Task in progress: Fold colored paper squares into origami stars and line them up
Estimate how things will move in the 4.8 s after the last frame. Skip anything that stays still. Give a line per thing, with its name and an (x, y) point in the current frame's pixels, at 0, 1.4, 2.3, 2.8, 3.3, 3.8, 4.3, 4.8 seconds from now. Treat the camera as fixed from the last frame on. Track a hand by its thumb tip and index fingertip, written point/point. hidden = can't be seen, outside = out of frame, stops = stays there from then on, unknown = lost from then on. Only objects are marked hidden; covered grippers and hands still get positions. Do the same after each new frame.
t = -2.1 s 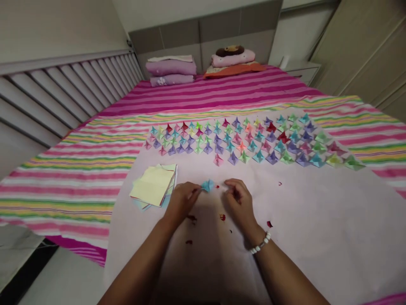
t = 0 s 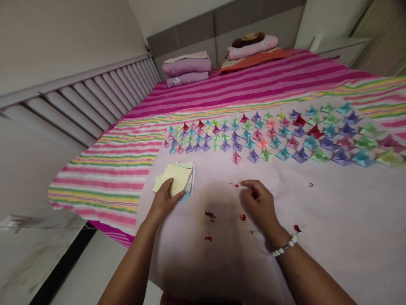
pale yellow paper square: (174, 179) (174, 179) (174, 179) (174, 179) (174, 179) (174, 178) (168, 182) (145, 192)
left hand: (183, 191)/(173, 178) (179, 198)/(175, 180) (181, 198)/(175, 180) (182, 194)/(175, 180) (186, 182)/(177, 182) (187, 179)/(178, 182) (171, 178)/(173, 180) (140, 187)/(147, 185)

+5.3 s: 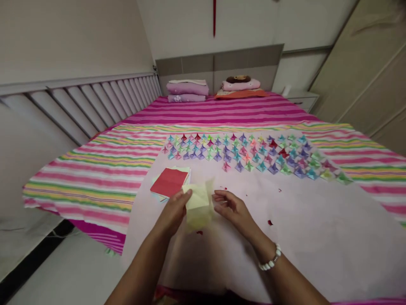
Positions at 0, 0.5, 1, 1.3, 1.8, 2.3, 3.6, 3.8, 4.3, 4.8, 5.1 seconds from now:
pale yellow paper square: (199, 203) (220, 215) (215, 219) (213, 204) (205, 207) (206, 201) (222, 217) (220, 218) (221, 219) (216, 218) (214, 221)
left hand: (194, 189)/(200, 192) (216, 207)/(208, 186) (205, 207)/(206, 198) (208, 208)/(214, 193) (208, 206)/(213, 196) (219, 214)/(222, 209) (220, 217)/(217, 222) (219, 218)/(217, 223) (218, 219)/(216, 219) (215, 214)/(210, 216) (214, 214)/(209, 199)
right hand: (215, 206)/(214, 194) (225, 204)/(223, 203) (231, 209)/(233, 209) (229, 208)/(231, 207) (223, 232)/(219, 209) (221, 216)/(223, 217) (231, 205)/(229, 206) (230, 206)/(229, 206) (230, 208)/(228, 200) (222, 215)/(223, 215) (224, 212)/(220, 213)

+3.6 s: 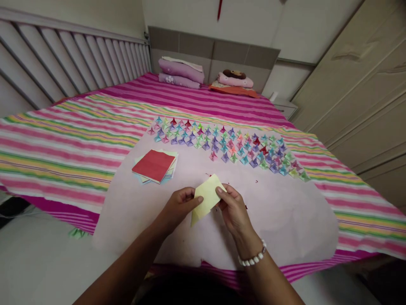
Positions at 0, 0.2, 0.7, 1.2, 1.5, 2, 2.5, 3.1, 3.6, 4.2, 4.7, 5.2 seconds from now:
pale yellow paper square: (207, 197) (206, 198) (206, 200) (201, 198) (199, 201) (199, 200) (199, 200) (201, 199) (203, 198) (201, 205) (202, 196) (203, 196)
left hand: (206, 197)/(202, 202) (205, 198)/(201, 203) (204, 198)/(202, 200) (201, 195)/(195, 197) (200, 195)/(195, 183) (201, 192)/(204, 190) (202, 192)/(205, 190) (203, 192)/(199, 187) (205, 197)/(201, 185) (198, 204)/(204, 189) (195, 190)/(204, 189) (203, 198)/(200, 198)
right hand: (217, 187)/(214, 189) (216, 188)/(215, 189) (215, 190)/(214, 184) (207, 196)/(208, 197) (210, 193)/(205, 194) (204, 200)/(202, 191) (202, 202)/(202, 191) (202, 199)/(207, 180) (207, 197)/(206, 184) (210, 199)/(203, 195) (210, 200)/(208, 188) (206, 200)/(208, 199)

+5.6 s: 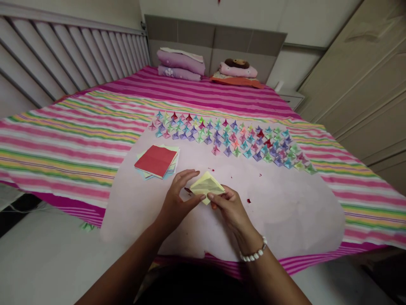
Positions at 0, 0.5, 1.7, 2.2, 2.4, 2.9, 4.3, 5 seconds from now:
pale yellow paper square: (207, 186) (206, 187) (206, 184) (211, 189) (213, 194) (207, 194) (206, 200) (206, 198)
left hand: (203, 194)/(198, 173) (203, 195)/(207, 186) (207, 190)/(201, 178) (205, 194)/(204, 195) (205, 200)/(207, 197) (198, 186)/(207, 191) (198, 198)/(208, 198) (201, 189)/(195, 176)
right hand: (208, 194)/(210, 195) (205, 197)/(208, 198) (210, 189)/(210, 194) (217, 193)/(212, 180) (212, 201)/(209, 179) (211, 194)/(215, 193) (212, 199)/(209, 191) (210, 192)/(211, 193)

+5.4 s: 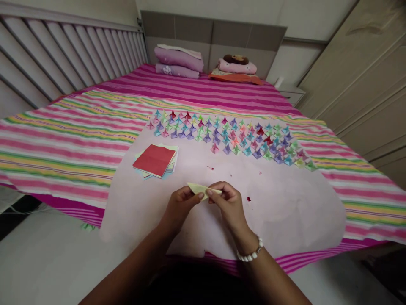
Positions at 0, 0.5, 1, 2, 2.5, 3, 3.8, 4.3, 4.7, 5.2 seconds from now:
pale yellow paper square: (202, 191) (203, 187) (208, 197) (207, 190) (202, 189) (202, 189) (203, 186) (204, 186) stops
left hand: (207, 194)/(207, 191) (205, 194)/(202, 191) (205, 200)/(202, 195) (206, 193)/(200, 190) (205, 192)/(205, 182) (202, 191)/(201, 184) (203, 191)/(204, 182) (205, 190)/(209, 184) (207, 189)/(210, 177) (203, 191)/(209, 178)
right hand: (208, 191)/(210, 191) (211, 188)/(210, 195) (210, 190)/(211, 197) (207, 192)/(208, 195) (210, 192)/(203, 193) (211, 191)/(204, 191) (209, 195)/(201, 190) (210, 197)/(201, 192) (211, 196)/(203, 192) (214, 192)/(207, 190)

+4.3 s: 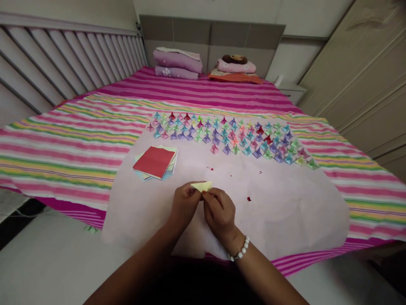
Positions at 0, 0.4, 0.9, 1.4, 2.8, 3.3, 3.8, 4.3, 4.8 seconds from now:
pale yellow paper square: (202, 186) (203, 186) (205, 187) (204, 187) (204, 189) (210, 188) (210, 191) (206, 189) (205, 189)
left hand: (204, 191)/(207, 185) (205, 190)/(208, 178) (202, 191)/(208, 179) (207, 189)/(208, 179) (204, 192)/(203, 190) (208, 190)/(203, 178) (202, 196)/(210, 188) (201, 195)/(207, 194) (204, 194)/(208, 195)
right hand: (208, 197)/(199, 193) (209, 197)/(201, 193) (212, 192)/(206, 190) (212, 189)/(206, 188) (211, 193)/(206, 191) (209, 187)/(210, 190) (211, 188)/(208, 187) stops

